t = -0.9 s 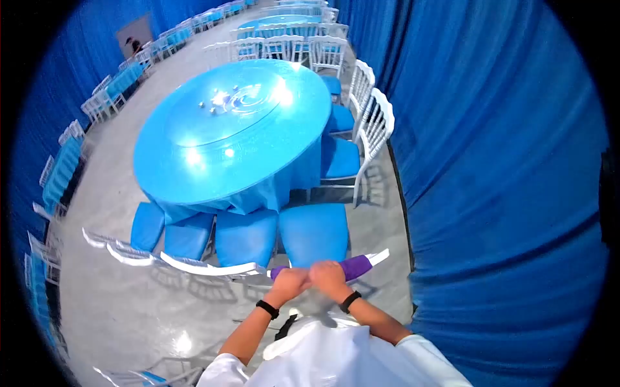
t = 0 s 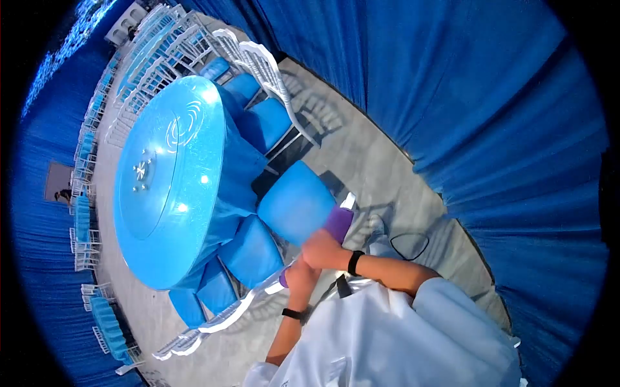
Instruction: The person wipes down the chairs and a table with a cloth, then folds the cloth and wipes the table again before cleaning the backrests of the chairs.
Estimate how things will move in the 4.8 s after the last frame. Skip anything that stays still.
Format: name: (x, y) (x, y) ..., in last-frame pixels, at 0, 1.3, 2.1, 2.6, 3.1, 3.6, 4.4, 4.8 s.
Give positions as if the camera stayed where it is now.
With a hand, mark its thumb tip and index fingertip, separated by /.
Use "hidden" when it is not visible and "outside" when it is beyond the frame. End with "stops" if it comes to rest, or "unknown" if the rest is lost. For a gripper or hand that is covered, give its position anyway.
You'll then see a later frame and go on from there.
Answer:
purple cloth: (334, 227) (348, 211) (346, 206) (351, 202) (352, 215) (344, 207) (348, 212) (352, 213)
left hand: (321, 264)/(310, 258) (349, 218)/(338, 217) (350, 213)/(339, 208) (357, 207)/(345, 197) (352, 199)/(348, 199) (342, 213)/(339, 218) (346, 221)/(343, 223) (351, 221)/(347, 223)
right hand: (309, 253)/(313, 251) (339, 199)/(342, 203) (344, 195)/(344, 201) (347, 188)/(341, 199) (345, 196)/(337, 200) (343, 199)/(339, 200) (347, 207)/(344, 208) (344, 206)/(349, 206)

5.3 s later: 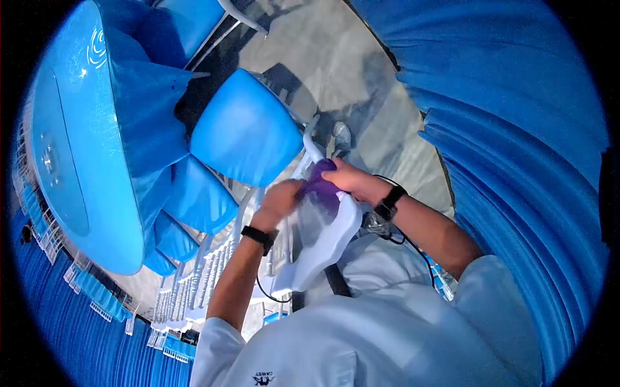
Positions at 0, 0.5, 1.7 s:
purple cloth: (323, 184) (310, 174) (330, 186)
left hand: (301, 193)/(306, 189) (287, 186)/(289, 184) (318, 201)/(314, 193)
right hand: (319, 175)/(317, 169) (318, 158)/(311, 162) (321, 199)/(321, 191)

